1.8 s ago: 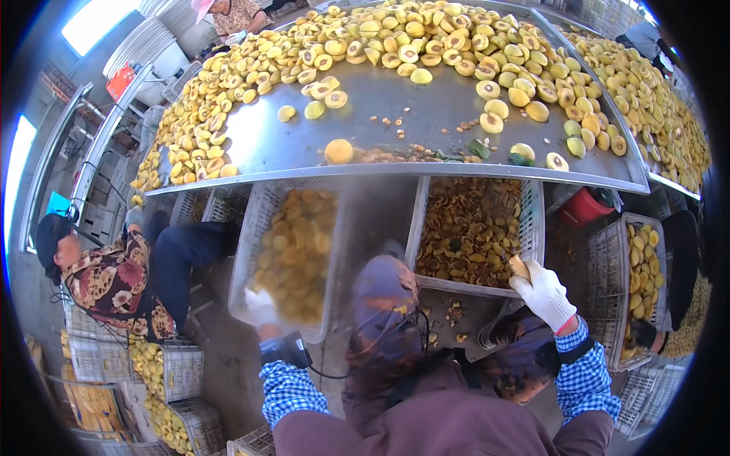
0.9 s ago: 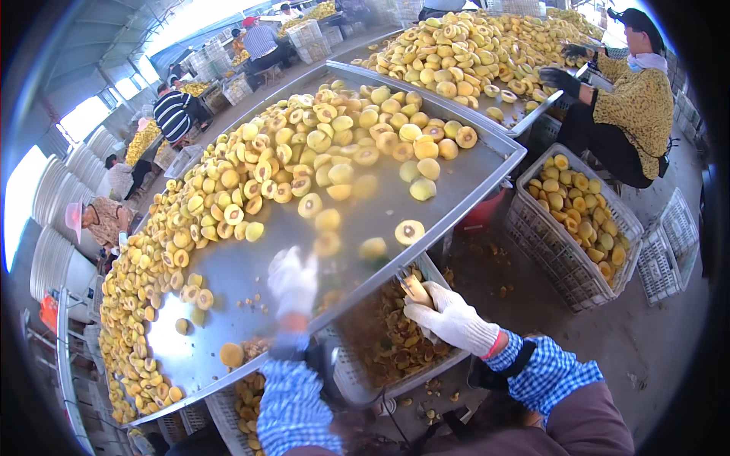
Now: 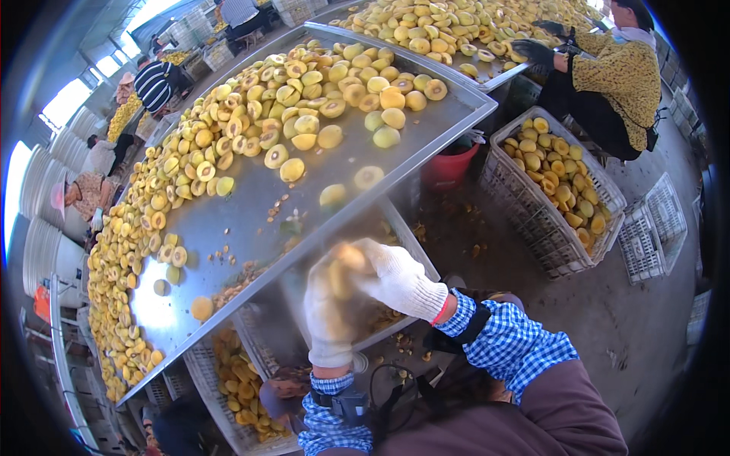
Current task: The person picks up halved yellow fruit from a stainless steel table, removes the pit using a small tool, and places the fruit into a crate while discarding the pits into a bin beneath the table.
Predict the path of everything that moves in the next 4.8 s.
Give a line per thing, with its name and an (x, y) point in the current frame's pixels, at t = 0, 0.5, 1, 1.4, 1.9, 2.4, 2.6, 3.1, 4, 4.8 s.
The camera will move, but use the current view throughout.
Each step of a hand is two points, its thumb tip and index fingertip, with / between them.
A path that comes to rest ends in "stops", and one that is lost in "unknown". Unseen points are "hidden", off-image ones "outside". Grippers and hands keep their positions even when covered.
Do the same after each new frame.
wooden-handled pitting tool: (355, 260) (351, 289) (345, 293) (344, 299) (348, 295) (353, 301) (350, 296) (387, 251) (404, 222) (270, 254)
yellow peach half: (341, 275) (319, 281) (322, 280) (324, 282) (328, 278) (331, 286) (314, 285) hidden hidden hidden
yellow peach half with pit: (368, 177) (368, 177) (368, 177) (368, 177) (368, 177) (368, 177) (368, 177) (368, 177) (342, 184) (246, 262)
left hand: (323, 273)/(338, 251) (288, 271)/(321, 252) (286, 269)/(323, 254) (285, 271)/(324, 261) (289, 266)/(324, 254) (299, 265)/(341, 264) (280, 274)/(320, 258) (191, 393)/(188, 398) (345, 192)/(332, 173) (215, 253)/(248, 235)
right hand: (351, 277)/(349, 254) (353, 310)/(359, 290) (350, 316)/(358, 305) (348, 323)/(353, 305) (353, 319)/(355, 299) (355, 325)/(355, 332) (358, 316)/(374, 321) (381, 276)/(389, 279) (396, 246)/(397, 244) (286, 257)/(284, 247)

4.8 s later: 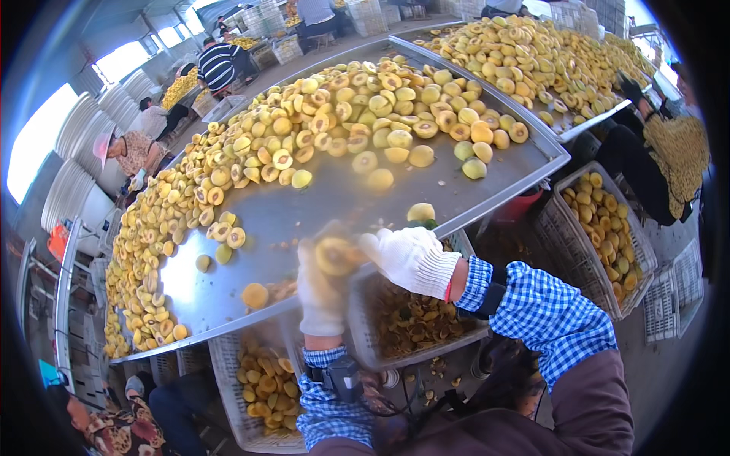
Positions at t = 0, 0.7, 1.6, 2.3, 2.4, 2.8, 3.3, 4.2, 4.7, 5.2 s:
wooden-handled pitting tool: (360, 253) (363, 235) (368, 291) (399, 298) (412, 298) (454, 298) (439, 325) (392, 203) (400, 184) (415, 287)
yellow peach half with pit: (334, 255) (310, 257) (354, 271) (385, 275) (401, 275) (445, 273) (440, 300) hidden hidden hidden
pale yellow peach half: (421, 213) (421, 213) (421, 213) (421, 213) (421, 213) (421, 213) (421, 213) (404, 209) (395, 206) (388, 270)
left hand: (301, 240)/(336, 230) (281, 244)/(306, 232) (324, 238)/(356, 250) (346, 251)/(379, 246) (358, 246)/(394, 245) (393, 249)/(429, 240) (413, 255)/(448, 274) (341, 257)/(349, 252) (366, 244)/(381, 234) (353, 258)/(391, 239)
right hand: (377, 259)/(376, 249) (380, 245)/(381, 235) (371, 310)/(377, 297) (401, 326)/(400, 331) (412, 327)/(408, 329) (442, 329)/(447, 344) (445, 345)/(453, 356) (405, 222)/(405, 203) (398, 215)/(408, 198) (415, 308)/(425, 291)

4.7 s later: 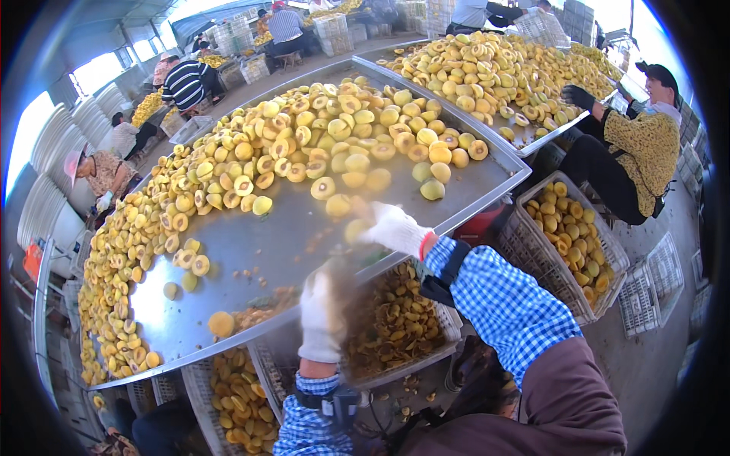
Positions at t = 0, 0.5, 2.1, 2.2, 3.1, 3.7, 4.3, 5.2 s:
wooden-handled pitting tool: (362, 209) (378, 312) hidden hidden (395, 336) (381, 346) (387, 346) (390, 352)
pale yellow peach half: (357, 231) (351, 296) hidden hidden hidden hidden hidden hidden
greenish-yellow peach half: (432, 190) (432, 190) (428, 177) (424, 181) (363, 327) (364, 331) (374, 331) (376, 338)
left hand: (328, 271)/(343, 259) (316, 286)/(353, 265) (221, 363)/(219, 365) (218, 361)/(215, 360) (327, 307)/(352, 287) (320, 312)/(358, 295) (330, 315)/(367, 294) (334, 313)/(374, 298)
right hand: (360, 240)/(370, 222) (380, 332)/(389, 314) (427, 193)/(430, 181) (427, 195)/(429, 182) (394, 361)/(399, 340) (380, 370)/(382, 358) (387, 375)/(385, 367) (392, 377)/(394, 373)

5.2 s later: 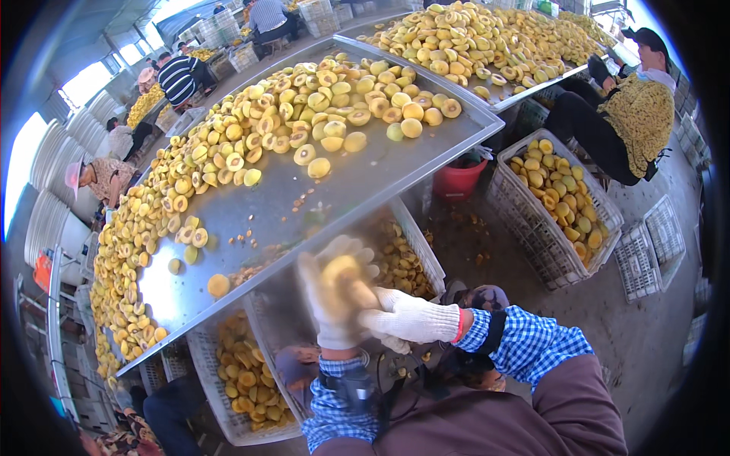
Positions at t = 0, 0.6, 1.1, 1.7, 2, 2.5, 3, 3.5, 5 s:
wooden-handled pitting tool: (363, 295) (367, 295) (366, 299) (366, 304) (362, 309) (386, 269) (425, 263) (446, 95) (358, 109)
greenish-yellow peach half: (341, 275) (352, 274) (349, 277) (348, 279) (344, 284) (253, 329) hidden hidden hidden
bunch of peach halves: (366, 112) (366, 112) (366, 112) (366, 112) (366, 112) (366, 112) (366, 112) (366, 112) (362, 160)
left hand: (304, 255)/(343, 242) (326, 244)/(359, 253) (326, 246)/(351, 258) (324, 249)/(343, 260) (319, 253)/(340, 267) (219, 316)/(249, 302) (203, 377)/(201, 385) (246, 168)/(248, 160) (341, 130)/(339, 126)
right hand: (365, 320)/(369, 318) (370, 322)/(378, 330) (371, 320)/(381, 325) (373, 328)/(393, 337) (368, 333)/(388, 342) (395, 289)/(402, 282) (433, 265)/(434, 262) (442, 102)/(446, 100) (365, 116)/(372, 110)

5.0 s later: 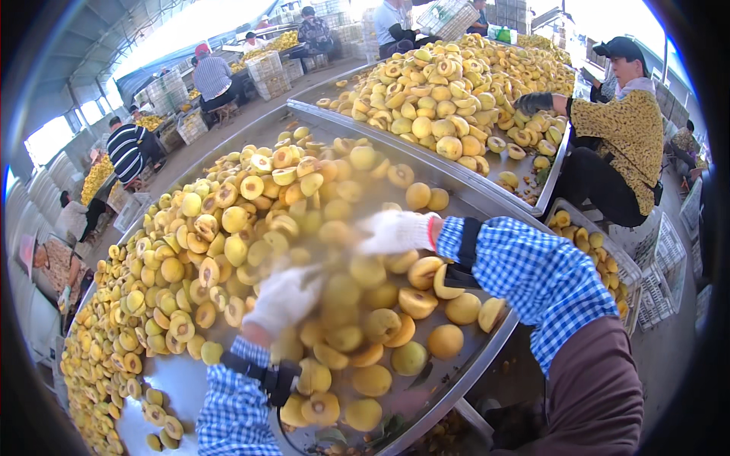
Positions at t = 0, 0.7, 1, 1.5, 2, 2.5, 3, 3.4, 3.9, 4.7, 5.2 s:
wooden-handled pitting tool: (344, 236) (359, 268) (361, 327) (356, 330) outside outside outside (394, 415) outside outside outside
bunch of peach halves: (363, 313) (367, 342) (363, 368) (339, 374) (337, 382) stops
yellow peach half: hidden hidden hidden hidden hidden hidden hidden (378, 424) outside outside outside
left hand: (327, 281)/(320, 267) (315, 310)/(308, 294) (316, 355)/(316, 341) (298, 450)/(296, 431) outside outside outside outside outside outside outside
right hand: (361, 253)/(363, 230) (377, 277)/(366, 257) (391, 340)/(362, 316) (366, 344)/(356, 311) outside outside outside (393, 435)/(379, 401) outside outside outside

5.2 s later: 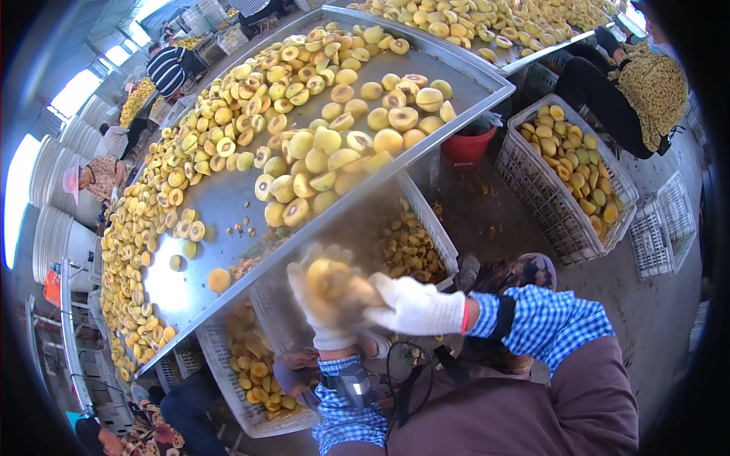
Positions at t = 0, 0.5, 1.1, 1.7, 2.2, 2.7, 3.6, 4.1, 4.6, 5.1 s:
wooden-handled pitting tool: (363, 290) (348, 257) (368, 258) (365, 280) (357, 277) (364, 294) (418, 295) (418, 305) (418, 314) (418, 323)
yellow peach half: (327, 279) (332, 270) (332, 273) (331, 269) (337, 267) (349, 272) hidden hidden hidden hidden
left hand: (290, 268)/(318, 248) (305, 265)/(333, 240) (295, 262)/(330, 246) (290, 261)/(322, 238) (296, 264)/(327, 238) (321, 238)/(363, 246) (182, 370)/(181, 358) (239, 301)/(232, 285) (258, 254)/(247, 236) (247, 240)/(242, 232)
right hand: (372, 309)/(373, 282) (353, 278)/(348, 252) (366, 287)/(365, 279) (366, 297)/(373, 284) (362, 302)/(372, 288) (371, 318)/(377, 321) (432, 313)/(424, 300) (425, 384)/(430, 382) (434, 368)/(437, 368) (432, 333)/(427, 321)

